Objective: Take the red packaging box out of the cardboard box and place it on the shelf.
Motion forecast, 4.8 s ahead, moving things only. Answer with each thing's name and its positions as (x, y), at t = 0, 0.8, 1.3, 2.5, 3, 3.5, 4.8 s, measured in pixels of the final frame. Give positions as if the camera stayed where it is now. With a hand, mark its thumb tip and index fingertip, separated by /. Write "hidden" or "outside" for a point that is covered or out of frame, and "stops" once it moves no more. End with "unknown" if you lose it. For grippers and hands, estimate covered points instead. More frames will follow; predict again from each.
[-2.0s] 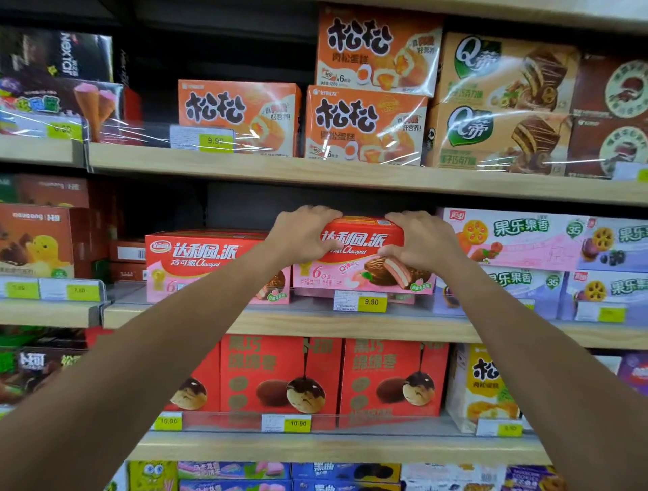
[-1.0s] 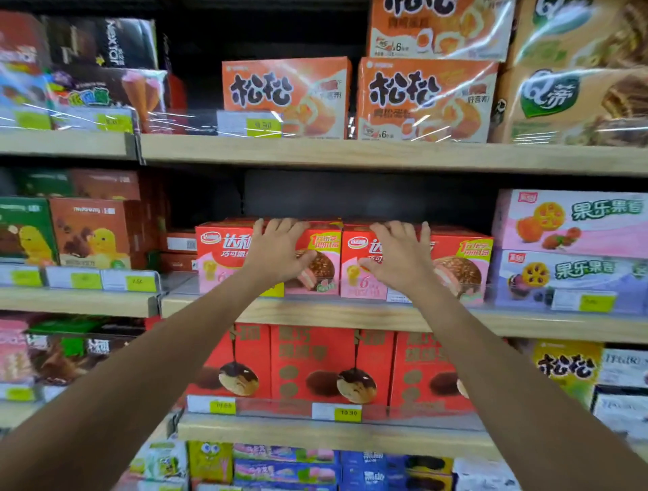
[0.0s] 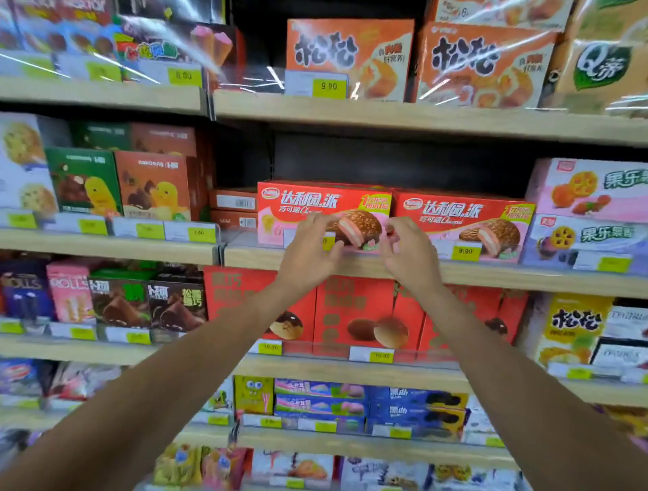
red and green choco pie box: hidden outside outside outside outside outside (321, 215)
left hand: (341, 244)/(337, 221) outside outside outside outside outside (330, 193)/(321, 158)
right hand: (384, 237)/(382, 227) outside outside outside outside outside (366, 203)/(378, 166)

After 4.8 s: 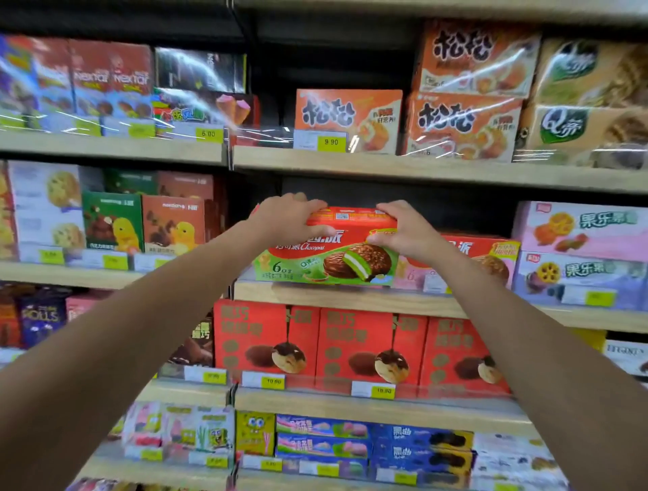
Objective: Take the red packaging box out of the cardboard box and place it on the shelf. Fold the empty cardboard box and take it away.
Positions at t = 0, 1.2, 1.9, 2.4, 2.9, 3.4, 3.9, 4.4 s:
left hand: (334, 228)/(326, 198) (320, 245)/(325, 212) (324, 241)/(311, 216) (324, 246)/(308, 215) (286, 275)/(284, 258) outside outside outside
right hand: (366, 237)/(376, 204) (364, 241)/(373, 217) (394, 238)/(408, 228) (390, 241)/(404, 225) (306, 281)/(302, 277) outside outside outside

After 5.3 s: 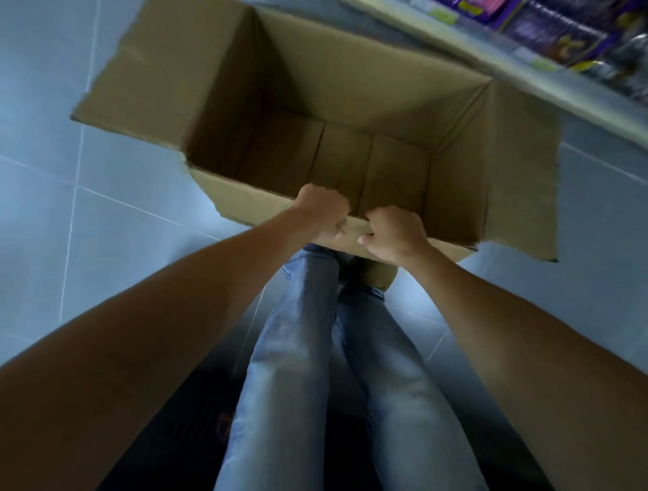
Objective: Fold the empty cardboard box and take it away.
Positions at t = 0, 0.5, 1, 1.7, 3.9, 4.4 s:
open brown cardboard box: (339, 147) (471, 230) hidden hidden outside outside
left hand: (342, 225)/(333, 215) (403, 326)/(383, 270) unknown
right hand: (358, 234)/(369, 231) (497, 368)/(508, 320) unknown

